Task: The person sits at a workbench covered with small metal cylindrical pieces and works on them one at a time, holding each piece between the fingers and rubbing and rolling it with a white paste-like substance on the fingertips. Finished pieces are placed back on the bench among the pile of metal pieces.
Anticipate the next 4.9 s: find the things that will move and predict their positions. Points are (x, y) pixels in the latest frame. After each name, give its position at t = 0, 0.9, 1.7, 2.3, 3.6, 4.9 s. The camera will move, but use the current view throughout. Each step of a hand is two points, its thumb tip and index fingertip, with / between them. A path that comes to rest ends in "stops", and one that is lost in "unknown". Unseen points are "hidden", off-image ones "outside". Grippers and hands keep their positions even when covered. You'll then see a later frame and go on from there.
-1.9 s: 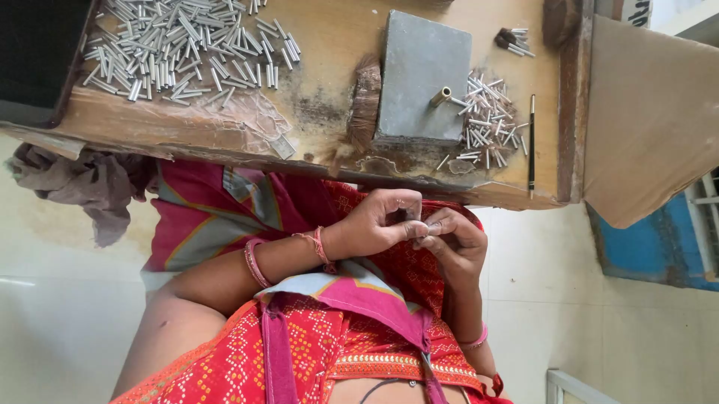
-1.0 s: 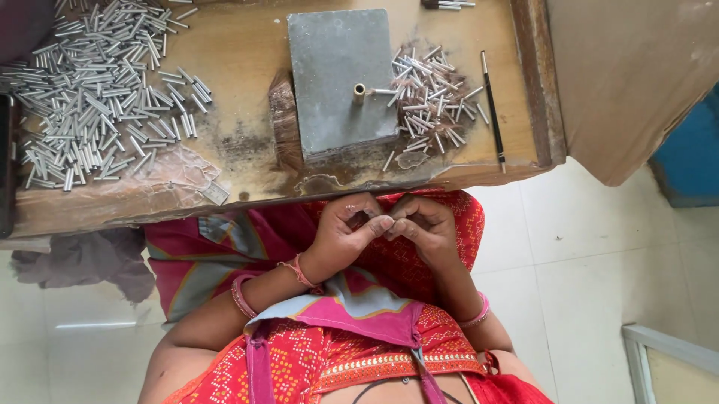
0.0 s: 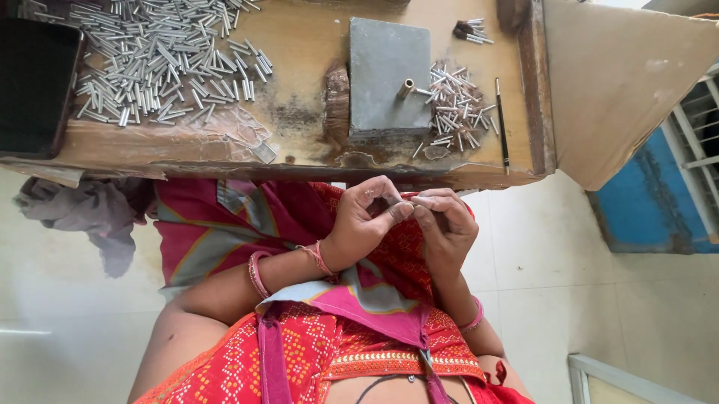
small silver metal tube: (410, 201) (431, 180) hidden hidden hidden hidden
left hand: (410, 206)/(398, 209) (347, 138)/(336, 138) (334, 148)/(331, 110) (318, 95)/(333, 70) (355, 178)/(359, 169) (244, 83)/(255, 72)
right hand: (417, 207)/(423, 205) (446, 182)/(442, 171) (393, 143)/(392, 139) (338, 131)/(333, 110) (378, 167)/(372, 161) (376, 163)/(379, 162)

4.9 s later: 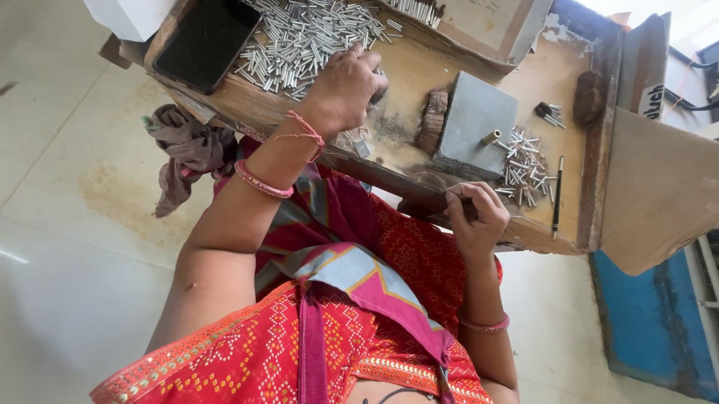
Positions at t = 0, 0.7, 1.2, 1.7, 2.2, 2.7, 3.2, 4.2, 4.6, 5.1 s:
small silver metal tube: hidden (467, 190) (469, 206) (472, 223) (470, 226) (467, 229) (466, 230) (466, 231) (458, 227) (454, 216)
left hand: (361, 99)/(373, 94) (451, 191)/(459, 186) (460, 224)/(475, 201) (464, 223)/(469, 214) (463, 226)/(457, 219) (461, 229)/(453, 222) (458, 231)/(451, 223) (460, 236)/(453, 229) (453, 230)/(445, 223) (451, 222)/(442, 215)
right hand: (450, 191)/(454, 191) (471, 197)/(465, 194) (477, 217)/(471, 211) (487, 235)/(488, 229) (483, 233)/(485, 227) (476, 233)/(478, 229) (476, 235)/(479, 235) (472, 239)/(476, 234) (462, 233)/(467, 227) (455, 221)/(459, 217)

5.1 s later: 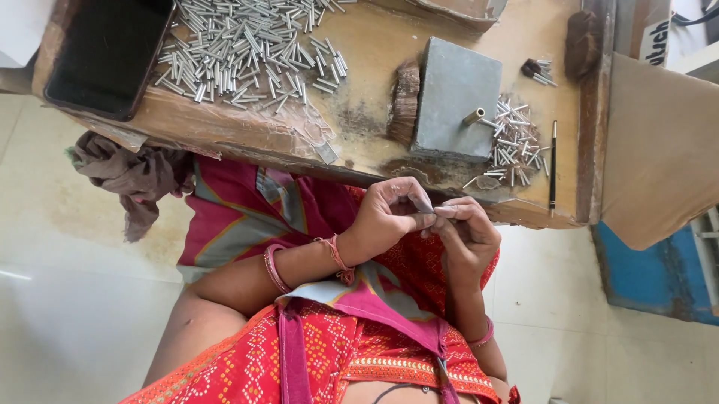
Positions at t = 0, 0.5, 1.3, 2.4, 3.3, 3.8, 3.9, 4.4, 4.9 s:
small silver metal tube: (435, 211) (439, 211) (440, 212) (436, 217) (438, 216) (447, 217) stops
left hand: (432, 218)/(421, 213) (439, 218)/(430, 210) (440, 219)/(433, 213) (436, 221)/(431, 217) (437, 220)/(434, 215) (447, 227)/(442, 221) stops
right hand: (437, 217)/(441, 213) (448, 215)/(446, 209) (444, 218)/(446, 212) (437, 224)/(440, 217) (439, 222)/(444, 215) (447, 226)/(450, 218) (450, 226)/(453, 218) stops

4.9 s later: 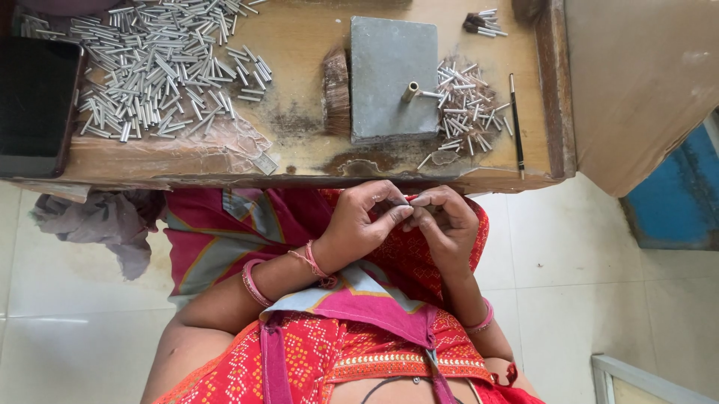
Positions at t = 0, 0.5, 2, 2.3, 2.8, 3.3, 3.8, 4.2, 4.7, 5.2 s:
left hand: (407, 210)/(403, 206) (406, 209)/(402, 206) (405, 215)/(397, 213) (404, 213)/(396, 210) (408, 205)/(399, 202) (412, 203)/(406, 201) (416, 201)/(409, 205) (418, 196)/(410, 205) (417, 205)/(409, 205) (412, 207)/(405, 208)
right hand: (419, 209)/(419, 204) (417, 209)/(417, 204) (421, 216)/(419, 210) (419, 213)/(416, 208) (420, 200)/(419, 195) (424, 200)/(422, 195) (424, 200)/(428, 194) (428, 203)/(428, 191) (429, 204)/(430, 195) (421, 208)/(426, 199)

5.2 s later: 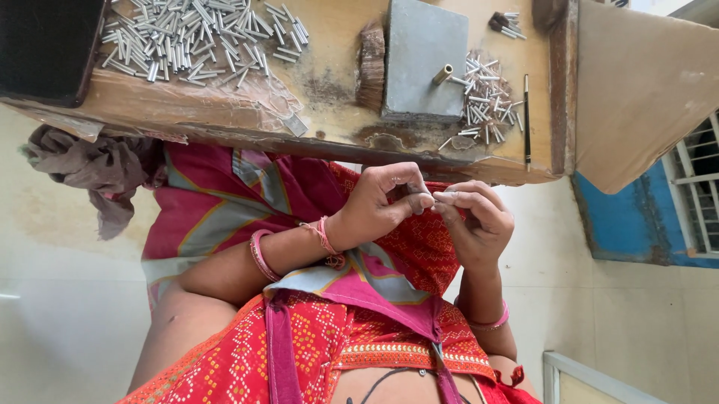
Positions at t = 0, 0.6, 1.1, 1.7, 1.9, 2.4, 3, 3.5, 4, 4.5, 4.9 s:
small silver metal tube: (433, 198) (425, 171) hidden hidden hidden hidden hidden hidden hidden hidden hidden
small tuft of brown bristles: hidden hidden hidden hidden hidden (389, 71) (399, 146) (408, 168) (448, 156) (474, 128) (461, 125)
left hand: (428, 201)/(421, 201) (423, 179)/(410, 178) (375, 147)/(382, 79) (354, 97)/(363, 44) (353, 87)/(367, 60) (360, 83)/(361, 75) (390, 128)/(390, 118) (407, 170)/(406, 173) (311, 88)/(309, 79) (343, 90)/(334, 59) (386, 36)/(363, 2)
right hand: (435, 203)/(443, 194) (430, 175)/(434, 169) (493, 103)/(501, 92) (374, 91)/(373, 78) (377, 93)/(377, 83) (397, 76)/(402, 71) (401, 172)/(397, 171) (409, 176)/(416, 171) (461, 158)/(459, 155) (491, 123)/(491, 123) (474, 125)/(474, 122)

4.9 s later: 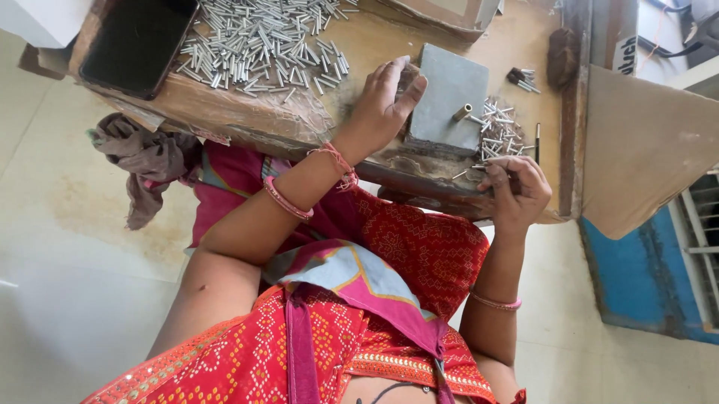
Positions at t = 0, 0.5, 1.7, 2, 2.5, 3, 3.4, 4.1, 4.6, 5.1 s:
small tuft of brown bristles: (481, 164) (478, 167) (489, 185) (493, 183) (490, 185) (487, 183) (491, 190) (495, 196) stops
left hand: (423, 85)/(404, 58) (422, 76)/(405, 58) (449, 107)/(431, 77) (448, 102)/(430, 76) (432, 83)/(421, 71) (416, 82)/(415, 74) (451, 153)/(444, 122) (455, 158)/(453, 133) (453, 162)/(456, 135) (452, 166)/(461, 140)
right hand: (492, 164)/(492, 163) (492, 167)/(492, 168) (498, 182)/(501, 183) (500, 183)/(505, 183) (497, 185)/(501, 185) (497, 185)/(498, 183) (500, 190)/(501, 191) (502, 197)/(506, 196) (502, 197)/(506, 196) (497, 198)/(501, 198)

